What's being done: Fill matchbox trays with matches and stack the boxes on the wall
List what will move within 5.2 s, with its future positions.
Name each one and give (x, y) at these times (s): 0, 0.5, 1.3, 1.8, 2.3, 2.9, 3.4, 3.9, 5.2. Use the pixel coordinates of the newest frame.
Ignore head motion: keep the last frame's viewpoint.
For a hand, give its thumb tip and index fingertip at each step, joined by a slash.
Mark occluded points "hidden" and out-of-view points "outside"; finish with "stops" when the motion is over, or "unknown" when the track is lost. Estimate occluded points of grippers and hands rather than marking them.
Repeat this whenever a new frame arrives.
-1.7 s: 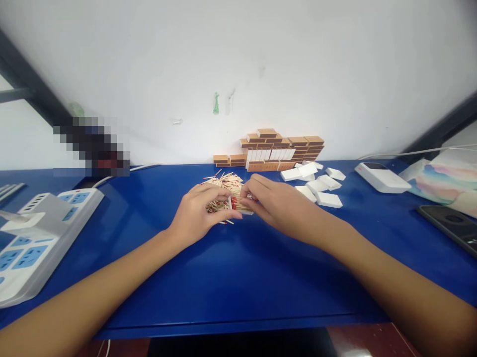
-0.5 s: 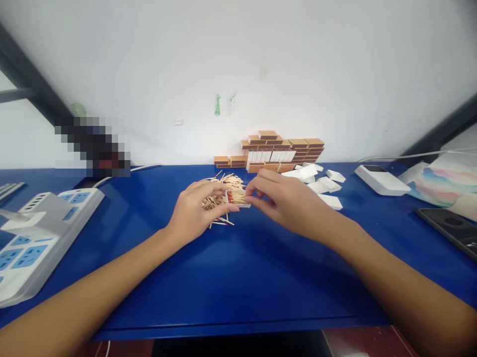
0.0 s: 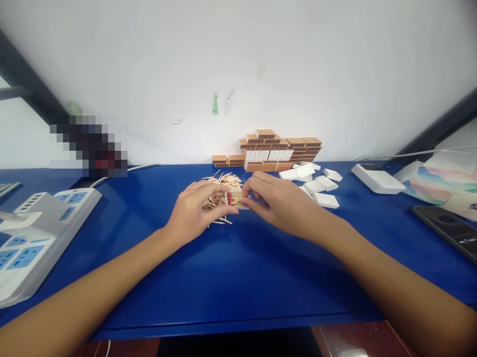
white matchbox tray filled with matches: (236, 199) (224, 180) (219, 177) (225, 186) (234, 196) (233, 191) (236, 196) (236, 197) (238, 202)
red-tipped match: hidden hidden (230, 204) (246, 183) (236, 194) (234, 190) hidden hidden hidden
left hand: (238, 210)/(229, 194) (222, 188)/(215, 179) (219, 184)/(211, 177) (225, 195)/(218, 184) (236, 204)/(228, 192) (232, 200)/(224, 188) (238, 210)/(230, 194) (238, 210)/(230, 194) (240, 214)/(232, 196)
right hand: (246, 198)/(249, 200) (247, 188)/(248, 191) (231, 207)/(238, 211) (250, 185)/(256, 191) (239, 198)/(242, 201) (242, 193)/(242, 192) (241, 200)/(243, 202) (244, 196)/(242, 197) (243, 199)/(245, 202)

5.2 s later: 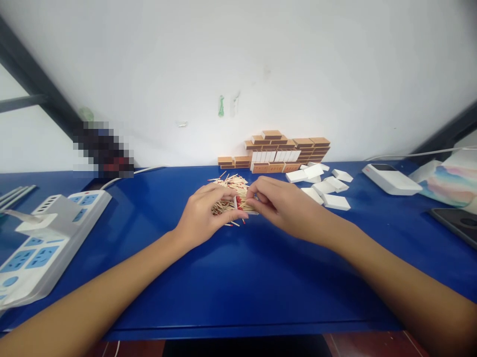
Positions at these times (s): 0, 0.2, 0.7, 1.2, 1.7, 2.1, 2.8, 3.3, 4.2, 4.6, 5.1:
white matchbox tray filled with matches: (245, 203) (244, 201) (242, 198) (243, 201) (244, 201) (243, 198) (228, 179) (232, 185) (232, 185) (232, 185) (237, 192)
left hand: (247, 215)/(239, 198) (246, 214)/(237, 197) (244, 209)/(236, 195) (244, 210)/(238, 195) (244, 212)/(237, 196) (244, 210)/(237, 195) (222, 184)/(217, 176) (229, 191)/(222, 182) (230, 191)/(223, 183) (228, 191)/(221, 182) (236, 200)/(228, 188)
right hand: (250, 200)/(252, 203) (250, 199)/(253, 203) (253, 196)/(254, 199) (249, 200)/(248, 203) (249, 202)/(252, 205) (249, 201)/(255, 203) (247, 215)/(245, 220) (254, 185)/(256, 190) (255, 189)/(255, 194) (251, 207)/(257, 212) (257, 190)/(258, 193)

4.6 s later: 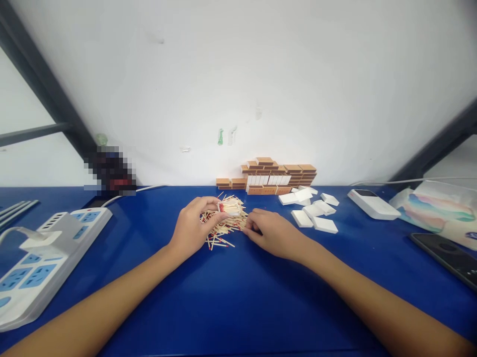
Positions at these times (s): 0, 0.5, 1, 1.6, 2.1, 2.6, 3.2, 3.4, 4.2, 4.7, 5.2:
white matchbox tray filled with matches: (230, 208) (234, 215) (237, 221) (239, 224) (233, 213) (231, 209) (225, 204) (220, 198) (221, 198) (220, 200) (223, 202)
white matchbox tray: (287, 198) (287, 198) (287, 198) (287, 198) (287, 198) (287, 198) (287, 198) (287, 198) (287, 197) (285, 199) (266, 197)
left hand: (226, 213)/(220, 205) (233, 223)/(226, 210) (236, 229)/(231, 213) (239, 231)/(234, 217) (232, 218)/(227, 209) (229, 215)/(224, 206) (220, 206)/(216, 200) (216, 201)/(213, 195) (218, 204)/(213, 196) stops
right hand: (247, 229)/(252, 234) (252, 213)/(254, 216) (246, 220)/(250, 222) (247, 218)/(250, 221) (247, 220)/(245, 218) (247, 216)/(243, 210) (297, 191)/(298, 192) (288, 199)/(288, 193) (285, 203)/(287, 198) (282, 203)/(284, 198) (262, 199)/(258, 192)

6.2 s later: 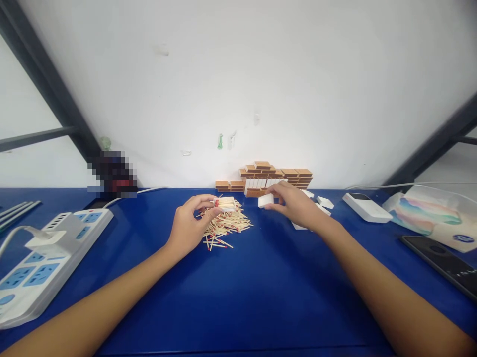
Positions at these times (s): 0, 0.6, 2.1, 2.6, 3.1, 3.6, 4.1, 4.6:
orange matchbox sleeve: (304, 171) (304, 171) (304, 171) (304, 171) (305, 172) (304, 173) (249, 189) (243, 199)
white matchbox tray: (265, 200) (275, 203) stops
right hand: (265, 206)/(267, 198) (311, 188)/(313, 191) (292, 188)/(294, 192) (291, 189)/(291, 192) (306, 176)/(309, 172) (307, 173)/(312, 178) (255, 190)/(261, 194) (247, 199)/(252, 208)

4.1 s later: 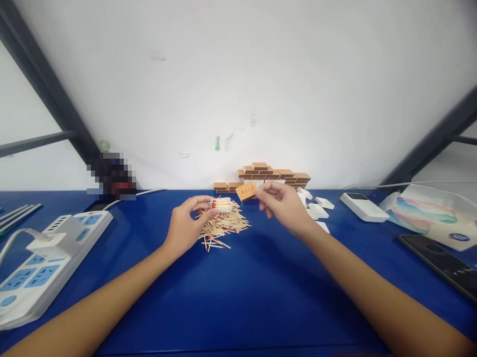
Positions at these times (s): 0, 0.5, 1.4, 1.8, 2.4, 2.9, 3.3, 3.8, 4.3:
white matchbox tray filled with matches: (221, 204) (221, 203) (220, 203) (222, 205) (230, 230) hidden hidden hidden hidden
orange matchbox sleeve: (246, 190) (239, 199) (239, 203) (239, 204) (241, 214) (230, 228) (215, 196) (229, 181) (222, 185)
left hand: (217, 209)/(213, 200) (216, 209)/(213, 200) (216, 208)/(213, 199) (217, 209)/(216, 202) (242, 255)/(230, 215) (239, 248)/(227, 213) (211, 200)/(206, 194) (230, 183)/(226, 180) (216, 176)/(211, 180)
right hand: (252, 191)/(258, 195) (244, 200)/(249, 209) (241, 207)/(249, 218) (244, 204)/(251, 216) (244, 203)/(230, 195) (231, 227)/(219, 206) (244, 205)/(245, 191) (244, 205)/(247, 204) (240, 209)/(246, 212)

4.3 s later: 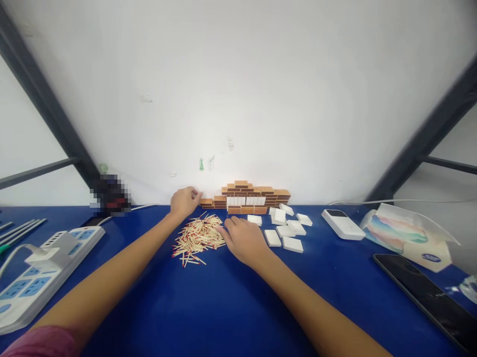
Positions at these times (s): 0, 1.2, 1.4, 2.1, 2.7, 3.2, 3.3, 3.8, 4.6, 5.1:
white matchbox tray: (279, 216) (279, 216) (276, 220) (216, 217) (189, 221) (192, 222) (191, 224) (192, 225) (203, 240) (204, 237)
left hand: (202, 193)/(199, 197) (191, 226)/(192, 229) (191, 226)/(191, 228) (200, 243)/(198, 224) (192, 227)/(189, 216) (193, 229)/(191, 217) (193, 229)/(191, 218) (194, 231)/(192, 220) (208, 249)/(207, 233) (206, 248)/(204, 231)
right hand: (217, 227)/(226, 229) (279, 209)/(290, 212) (273, 212)/(287, 215) (224, 221)/(227, 214) (205, 243)/(204, 234) (207, 243)/(206, 240) (206, 243)/(205, 241) (211, 238)/(213, 241) (208, 240)/(206, 241) (215, 237)/(211, 237)

